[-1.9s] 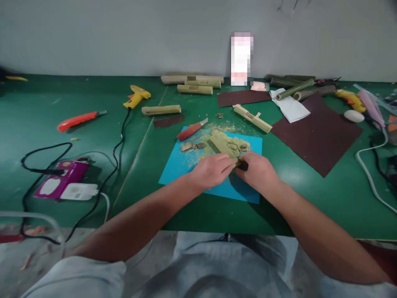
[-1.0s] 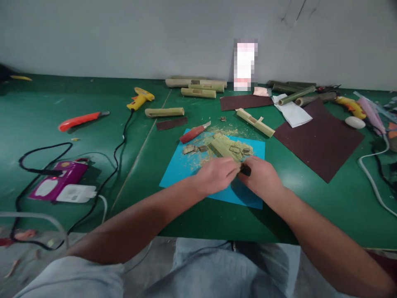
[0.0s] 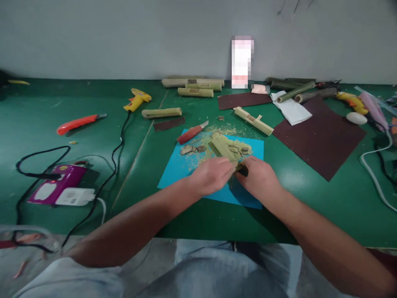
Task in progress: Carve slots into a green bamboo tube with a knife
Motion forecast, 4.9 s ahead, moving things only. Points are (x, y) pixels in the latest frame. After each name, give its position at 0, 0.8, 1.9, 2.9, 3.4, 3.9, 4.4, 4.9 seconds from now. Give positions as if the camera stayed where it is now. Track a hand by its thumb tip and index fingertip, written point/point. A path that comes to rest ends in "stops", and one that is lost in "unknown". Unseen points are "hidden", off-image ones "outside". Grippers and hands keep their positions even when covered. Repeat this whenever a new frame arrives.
long sandpaper strip: (169, 123) (169, 123) (169, 123) (169, 123) (166, 123) (165, 123) (184, 121) (230, 157)
left hand: (229, 161)/(228, 164) (220, 147)/(220, 150) (222, 151)/(226, 148) (167, 127)/(158, 117) (169, 128)/(163, 116) (169, 131)/(163, 119) (181, 123)/(183, 122) (224, 157)/(229, 157)
right hand: (238, 170)/(242, 171) (237, 170)/(243, 171) (239, 165)/(243, 167) (240, 164)/(243, 159) (242, 161)/(243, 157) (241, 161)/(242, 157) (244, 158)/(245, 142) (237, 164)/(242, 142)

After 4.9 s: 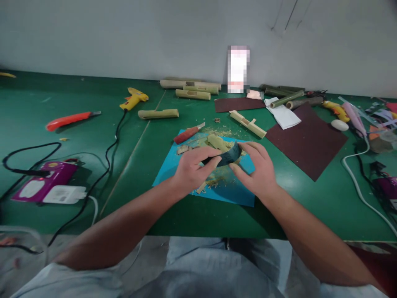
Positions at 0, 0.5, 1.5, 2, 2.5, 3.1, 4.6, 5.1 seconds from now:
long sandpaper strip: (225, 156) (224, 161) (225, 169) (224, 169) (224, 168) (227, 171) (226, 163) (226, 165)
left hand: (219, 158)/(224, 158) (223, 163)/(229, 159) (227, 171)/(225, 169) (226, 170)/(223, 170) (228, 170)/(228, 166) (228, 172)/(228, 174) (216, 153)/(226, 159) (220, 154)/(227, 158)
right hand: (232, 165)/(236, 144) (229, 168)/(228, 161) (229, 172)/(227, 169) (228, 174)/(227, 169) (229, 173)/(229, 175) (228, 174)/(229, 178) (234, 164)/(233, 165) (235, 163)/(233, 163)

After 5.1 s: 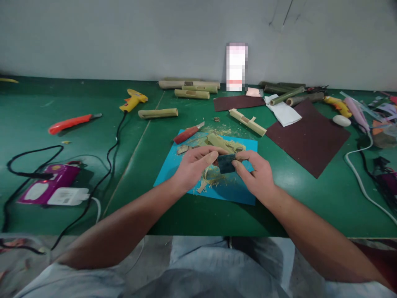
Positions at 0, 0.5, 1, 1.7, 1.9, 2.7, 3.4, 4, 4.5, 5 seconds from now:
long sandpaper strip: (226, 163) (228, 158) (229, 167) (227, 167) (226, 167) (235, 169) (218, 143) (168, 114) stops
small sandpaper piece: hidden hidden hidden hidden hidden (194, 137) (199, 133) (213, 146) (225, 162) (227, 156)
left hand: (219, 153)/(227, 156) (222, 159)/(221, 143) (217, 162)/(229, 159) (217, 156)/(217, 159) (218, 153)/(212, 162) (198, 130)/(197, 136) (202, 132)/(200, 136) (214, 142)/(214, 145) (225, 160)/(227, 162) (225, 156)/(225, 159)
right hand: (235, 161)/(233, 161) (234, 162)/(234, 157) (232, 162)/(233, 166) (230, 165)/(233, 170) (229, 165)/(234, 171) (233, 161)/(239, 167) (236, 155)/(235, 153) (233, 161)/(234, 146) (227, 170)/(225, 152) (228, 169)/(231, 148)

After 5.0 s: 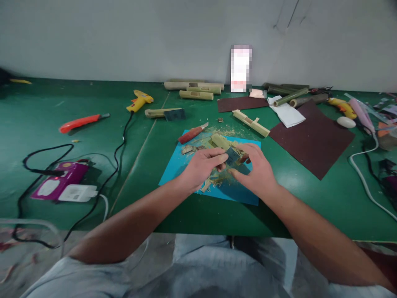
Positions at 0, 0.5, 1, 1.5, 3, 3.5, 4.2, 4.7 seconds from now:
scraped green bamboo tube: (226, 147) (226, 147) (226, 147) (226, 147) (226, 147) (226, 147) (232, 154) (230, 155)
small sandpaper piece: (231, 156) (235, 157) (236, 160) (234, 161) (234, 160) (233, 164) (210, 143) (211, 143)
left hand: (229, 156)/(229, 159) (231, 160)/(232, 148) (230, 165)/(233, 157) (228, 160)/(228, 159) (231, 163)/(234, 158) (233, 167)/(232, 163) (217, 143)/(218, 141) (218, 144)/(220, 145)
right hand: (232, 169)/(235, 149) (233, 167)/(234, 151) (237, 163)/(235, 159) (235, 163)/(237, 164) (239, 161)/(239, 166) (240, 163)/(236, 165) (237, 165)/(239, 163) (236, 166)/(238, 165)

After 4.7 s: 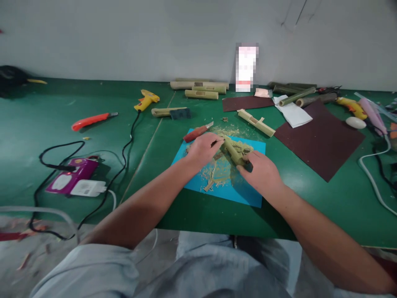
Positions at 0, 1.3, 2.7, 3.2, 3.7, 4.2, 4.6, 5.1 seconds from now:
left hand: (223, 143)/(224, 145) (229, 149)/(230, 152) (227, 153)/(230, 152) (227, 151)/(227, 154) (223, 146)/(224, 149) (216, 139)/(219, 138) (217, 139)/(219, 139) (219, 143)/(220, 143)
right hand: (240, 166)/(242, 165) (240, 166)/(242, 167) (237, 169)/(243, 169) (238, 168)/(244, 169) (238, 168)/(244, 170) (237, 168)/(244, 169) (238, 166)/(244, 158) (235, 207)/(235, 195)

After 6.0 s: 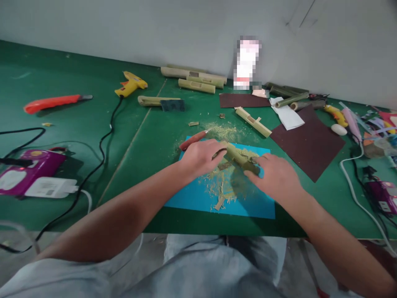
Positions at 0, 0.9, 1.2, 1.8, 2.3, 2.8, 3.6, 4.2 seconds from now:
scraped green bamboo tube: (241, 160) (237, 164) (236, 164) (236, 166) (234, 164) (235, 165) (234, 165) (236, 162)
left hand: (224, 151)/(227, 148) (232, 156)/(229, 159) (231, 160)/(231, 162) (226, 157)/(228, 157) (227, 160)/(225, 163) (228, 161)/(225, 165) unknown
right hand: (248, 171)/(255, 164) (243, 175)/(247, 174) (242, 176)/(248, 177) (240, 178)/(249, 177) (239, 179)/(249, 178) (240, 178)/(249, 179) (241, 178)/(249, 180) (243, 175)/(252, 176)

